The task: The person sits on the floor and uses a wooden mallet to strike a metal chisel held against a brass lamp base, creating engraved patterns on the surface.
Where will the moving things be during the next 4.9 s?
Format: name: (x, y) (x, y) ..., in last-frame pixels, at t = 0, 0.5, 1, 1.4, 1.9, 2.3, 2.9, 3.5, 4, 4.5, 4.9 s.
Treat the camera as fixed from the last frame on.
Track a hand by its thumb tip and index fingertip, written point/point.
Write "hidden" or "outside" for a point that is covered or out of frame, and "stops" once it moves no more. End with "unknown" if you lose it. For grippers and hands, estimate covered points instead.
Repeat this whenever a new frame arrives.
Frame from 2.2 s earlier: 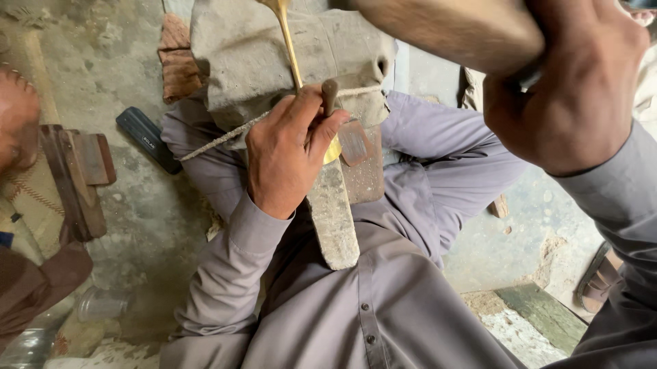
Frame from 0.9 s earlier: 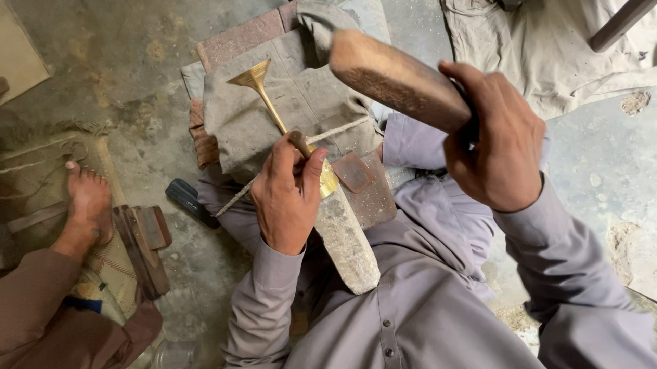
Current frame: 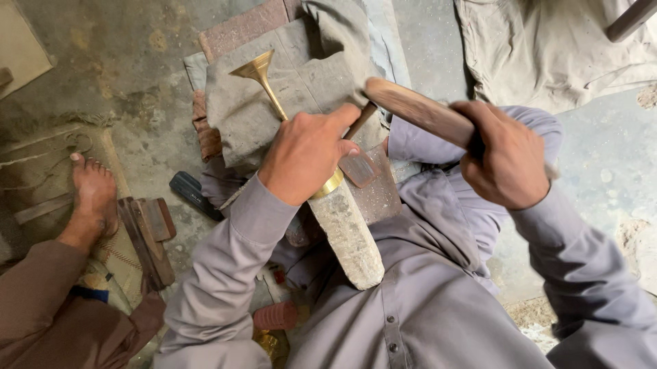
wooden mallet stick: (452, 127) (450, 177) (460, 165) (466, 151) (471, 142) (479, 145) (467, 146) (448, 128) (449, 78) (384, 85) (365, 89)
metal chisel: (354, 127) (371, 149) (362, 133) (375, 134) (372, 132) (362, 126) (362, 138) (357, 134) (338, 129) (306, 143) (302, 151)
left hand: (359, 145)/(350, 122) (369, 150)/(370, 148) (362, 152)/(360, 123) (369, 142)/(373, 129) (365, 143)/(363, 127) (357, 143)/(353, 123) (358, 154)/(355, 134) (357, 147)/(355, 132) (345, 146)/(333, 122) (322, 152)/(303, 140) (320, 156)/(298, 152)
right hand: (466, 152)/(456, 110) (434, 210)/(445, 179) (447, 199)/(460, 169) (439, 190)/(456, 163) (446, 180)/(468, 156) (450, 184)/(469, 157) (444, 186)/(461, 156) (435, 175)/(441, 140) (452, 127)/(447, 87) (439, 88)/(410, 68) (425, 97)/(392, 54)

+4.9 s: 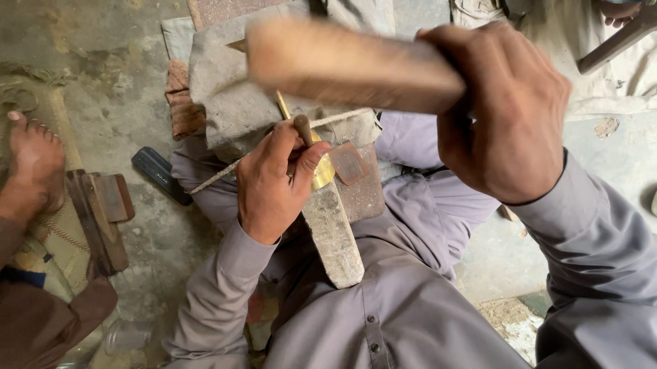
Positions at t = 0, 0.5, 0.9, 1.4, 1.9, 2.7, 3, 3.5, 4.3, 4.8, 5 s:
wooden mallet stick: (395, 76) (405, 66) (462, 106) (413, 64) (405, 47) (327, 78) (418, 63) (367, 58) (444, 70) (427, 62) (376, 90)
metal chisel: (306, 136) (311, 136) (299, 141) (270, 124) (273, 131) (275, 141) (283, 140) (292, 131) (322, 110) (256, 153) (264, 156)
left hand: (327, 145)/(301, 137) (331, 146)/(306, 141) (315, 136)/(295, 134) (290, 127)/(273, 122) (288, 129)/(273, 136) (292, 138)/(279, 150) (299, 139)/(286, 142) (312, 136)/(295, 132) (340, 127)/(319, 104) (271, 150)/(256, 140) (281, 155)/(268, 151)
right hand: (456, 94)/(436, 40) (451, 92)/(423, 56) (464, 102)/(439, 64) (456, 75)/(430, 29) (379, 23)/(356, 7) (382, 49)/(353, 27) (401, 62)/(373, 30) (438, 60)/(414, 33) (474, 96)/(465, 65) (463, 99)/(452, 37) (427, 88)/(387, 35)

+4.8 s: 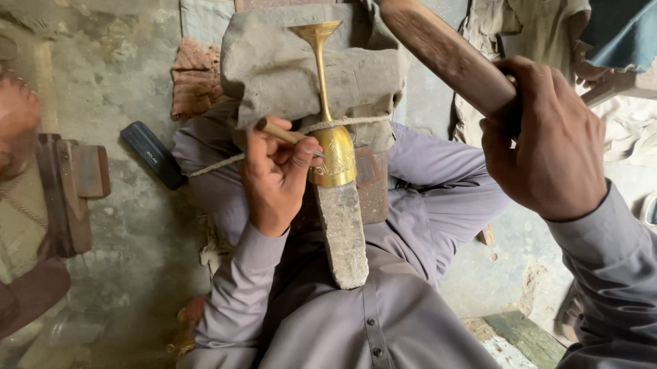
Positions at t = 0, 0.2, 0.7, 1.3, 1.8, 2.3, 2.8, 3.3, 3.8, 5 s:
wooden mallet stick: (477, 80) (440, 95) (403, 77) (464, 77) (499, 138) (533, 77) (432, 63) (445, 85) (491, 150) (489, 92)
metal chisel: (292, 138) (296, 143) (311, 136) (330, 126) (367, 139) (364, 136) (315, 138) (314, 147) (338, 126) (368, 109)
left hand: (310, 137)/(292, 125) (315, 145)/(299, 138) (318, 156)/(303, 148) (348, 146)/(332, 125) (372, 153)/(371, 120) (366, 146)/(372, 117) (331, 147)/(321, 140) (335, 155)/(327, 137) (344, 136)/(346, 116) (369, 128)/(366, 98)
right hand: (501, 119)/(509, 63) (487, 101)/(472, 46) (366, 89)/(354, 47) (509, 90)/(478, 50) (509, 152)/(522, 97) (493, 109)/(506, 82) (431, 49)/(399, 26) (460, 82)/(424, 56) (514, 149)/(504, 117) (496, 114)/(497, 76)

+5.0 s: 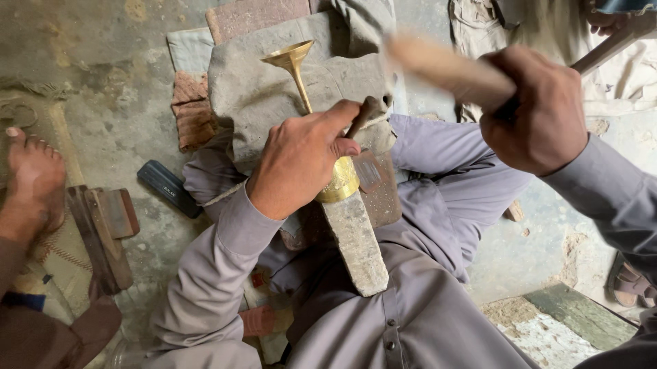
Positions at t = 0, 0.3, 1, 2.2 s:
wooden mallet stick: (477, 84) (505, 65) (482, 96) (406, 63)
metal chisel: (356, 123) (357, 126) (356, 134) (317, 133)
left hand: (360, 142)/(352, 113) (363, 145)/(349, 119) (360, 151)/(348, 125) (335, 146)/(316, 136)
right hand: (489, 106)/(484, 67) (493, 117)/(487, 78) (494, 108)/(493, 78) (457, 61)/(434, 39)

